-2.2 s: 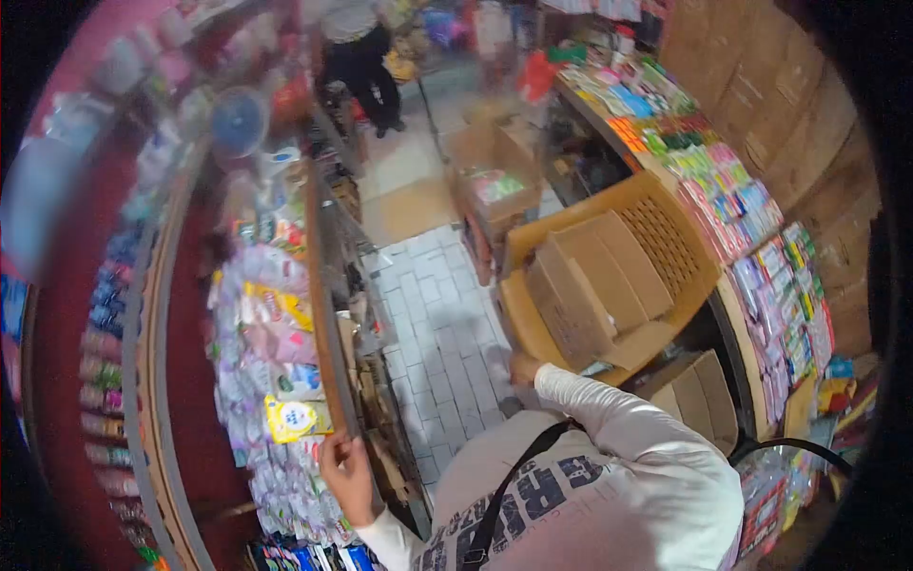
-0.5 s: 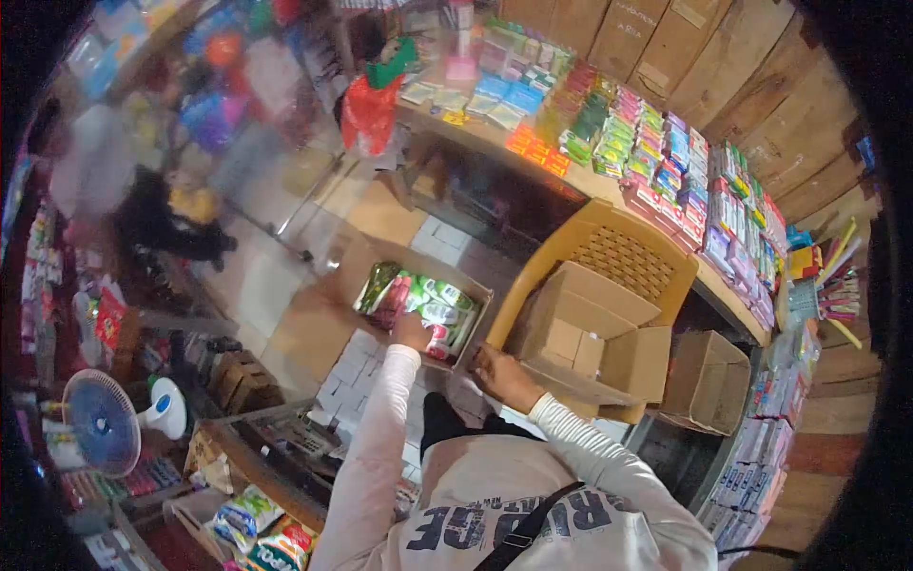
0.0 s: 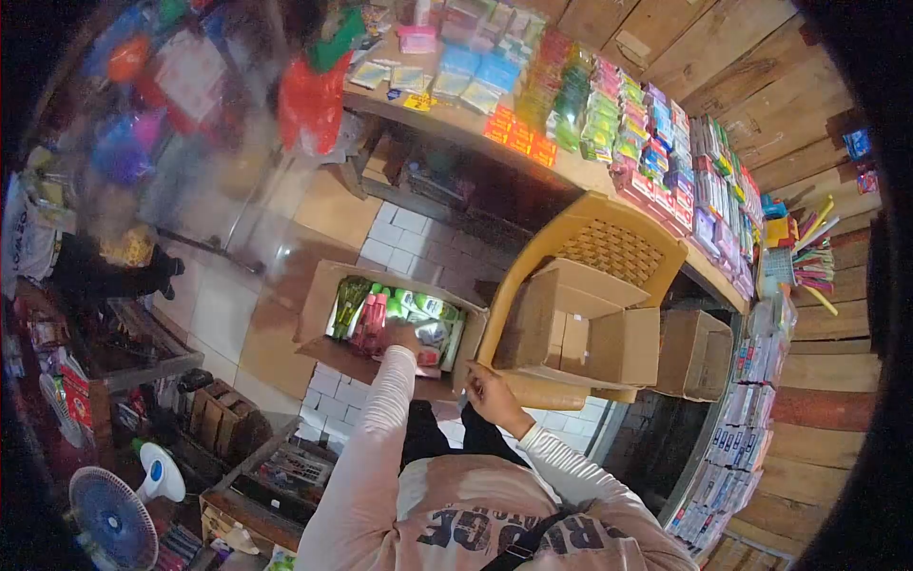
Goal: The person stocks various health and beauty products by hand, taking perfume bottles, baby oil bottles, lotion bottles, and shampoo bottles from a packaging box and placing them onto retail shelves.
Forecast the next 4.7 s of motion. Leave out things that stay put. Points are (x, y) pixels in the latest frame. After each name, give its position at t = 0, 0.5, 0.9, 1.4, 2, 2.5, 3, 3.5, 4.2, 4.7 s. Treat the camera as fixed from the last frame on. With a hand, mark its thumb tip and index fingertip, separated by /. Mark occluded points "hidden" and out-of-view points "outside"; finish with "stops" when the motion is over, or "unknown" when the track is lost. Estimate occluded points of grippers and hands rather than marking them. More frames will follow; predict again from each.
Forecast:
white and pink bottle with pink cap: hidden hidden (433, 336) (433, 331) (462, 365) (471, 381) (465, 363) (459, 331) (443, 346) (444, 370)
white bottle with green cap: (427, 354) (431, 347) (471, 355) (471, 362) (472, 367) (481, 385) (474, 364) (441, 343) (431, 314) (431, 314)
white bottle with green cap: (434, 307) (434, 307) (434, 307) (434, 307) (434, 307) (434, 307) (422, 335) hidden hidden hidden
left hand: (413, 345)/(408, 329) (440, 357)/(438, 339) (425, 322)/(424, 330) (435, 340)/(434, 338) (434, 309)/(416, 310) (427, 297)/(408, 307) (413, 309)/(421, 310) (414, 310)/(413, 322) (423, 365)/(413, 350) (431, 331)/(437, 333)
right hand: (468, 388)/(466, 363) (445, 365)/(445, 339) (459, 363)/(468, 350) (464, 365)/(465, 358) (467, 366)/(463, 362) (477, 386)/(472, 378) (473, 359)/(463, 358) (435, 344)/(447, 340) (440, 349)/(460, 318) (440, 377)/(438, 364)

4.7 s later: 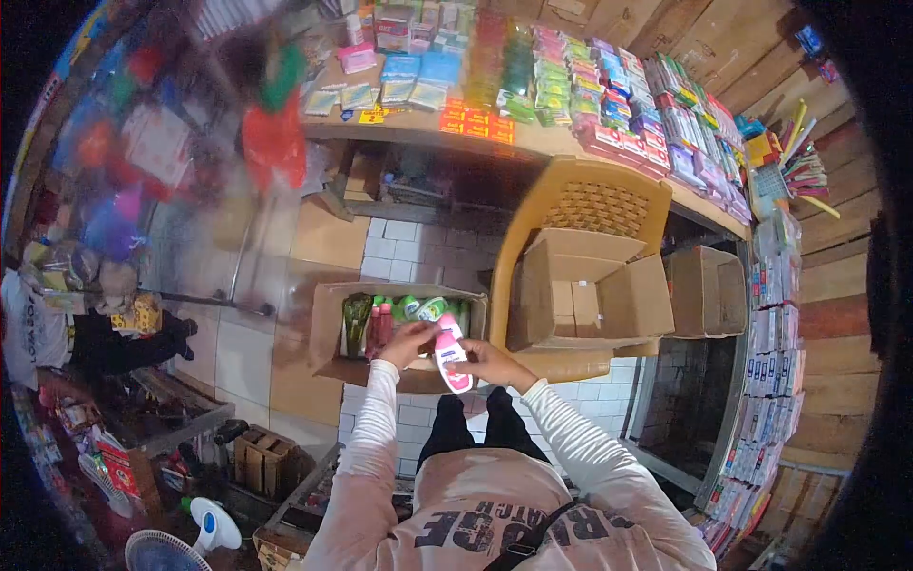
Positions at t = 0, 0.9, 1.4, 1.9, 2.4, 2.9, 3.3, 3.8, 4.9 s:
white and pink bottle with pink cap: (452, 361) (557, 390) (625, 423) (699, 478) (712, 517) (743, 545) hidden hidden hidden
white and pink bottle with pink cap: (444, 330) (558, 372) (618, 392) (694, 463) (722, 499) (753, 523) (749, 536) (743, 549) (757, 567)
left hand: (433, 327)/(440, 327) (473, 332)/(474, 333) (629, 389)/(627, 403) (690, 482)/(693, 474) (712, 516)/(713, 512) (745, 534)/(748, 531) (749, 543)/(744, 544) (749, 552)/(741, 556) (761, 569)/outside
right hand: (450, 368)/(446, 356) (566, 397)/(554, 385) (643, 431)/(631, 417) (709, 488)/(706, 480) (721, 527)/(721, 524) (748, 554)/(747, 556) unknown

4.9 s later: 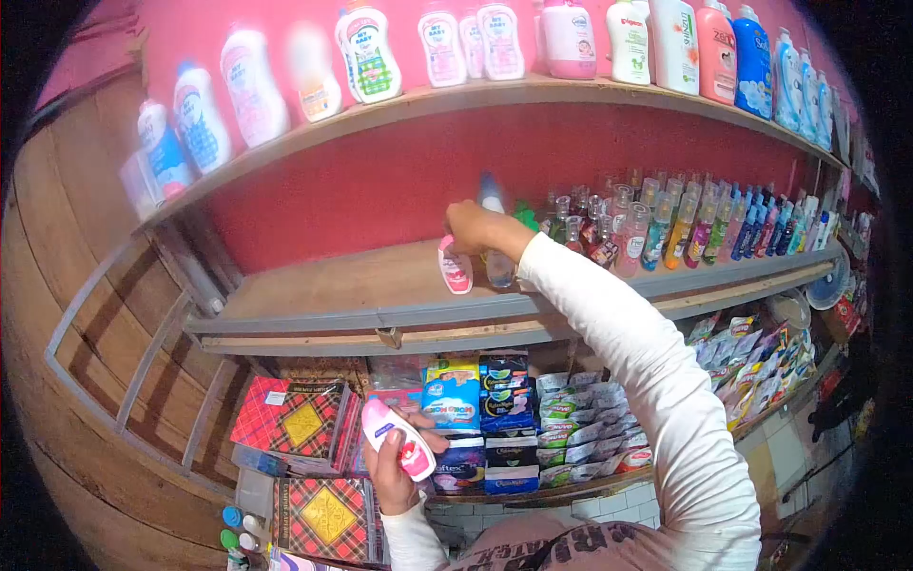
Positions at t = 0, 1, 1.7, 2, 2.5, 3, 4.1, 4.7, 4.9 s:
white and pink bottle with pink cap: (398, 438) (417, 204) (448, 235) (449, 235) (451, 235) (451, 235) hidden hidden hidden
left hand: (392, 432)/(403, 415) (386, 281)/(379, 275) (409, 294)/(399, 287) (408, 297)/(398, 288) (409, 300)/(401, 289) (559, 382)/(558, 371) (655, 516)/(650, 507) (739, 508)/(735, 505) (779, 521)/(777, 521)
right hand: (451, 249)/(459, 233) (424, 191)/(425, 176) (452, 230)/(458, 221) (454, 228)/(460, 220) (446, 211)/(455, 198) (590, 467)/(588, 458) outside outside outside

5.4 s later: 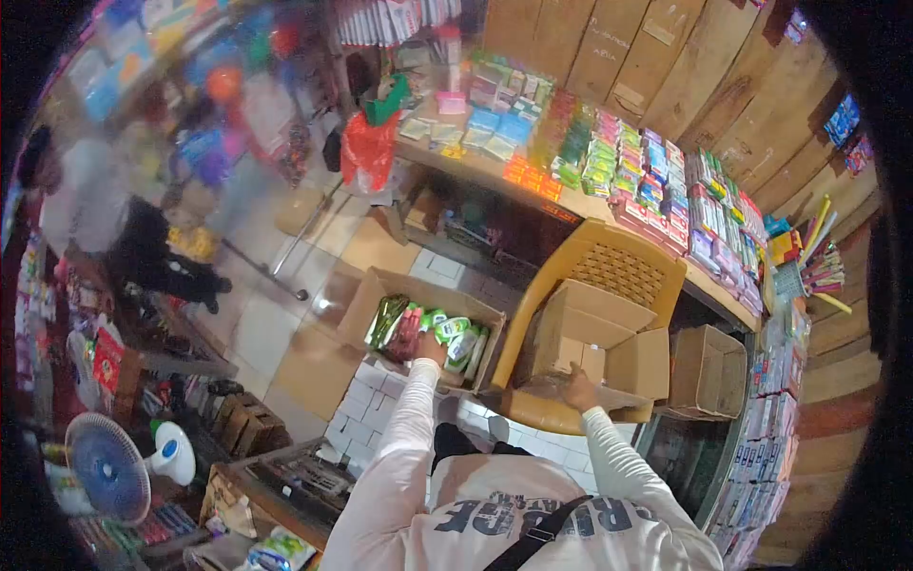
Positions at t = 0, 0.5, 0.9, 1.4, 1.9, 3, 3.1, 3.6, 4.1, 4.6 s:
white bottle with green cap: (449, 331) (450, 329) (468, 341) (508, 371) (510, 381) (554, 414) (578, 426) (682, 499) (708, 551) outside
white bottle with green cap: hidden hidden hidden (441, 328) (448, 329) (514, 343) (552, 360) (685, 466) (725, 518) (738, 570)
white bottle with green cap: hidden hidden hidden hidden hidden (526, 353) (563, 370) (689, 477) (719, 532) outside
left hand: (444, 342)/(434, 330) (451, 333)/(445, 328) (474, 346)/(467, 341) (461, 347)/(460, 345) (458, 331)/(440, 334) (523, 355)/(521, 349) (559, 375)/(558, 368) (686, 475)/(686, 473) (727, 516)/(720, 525) (743, 566)/outside
right hand: (559, 387)/(575, 360) (542, 387)/(565, 358) (476, 363)/(485, 331) (497, 382)/(510, 367) (504, 386)/(513, 378) (558, 406)/(550, 407) (583, 417)/(573, 416) (693, 496)/(686, 492) (714, 553)/(711, 550) outside

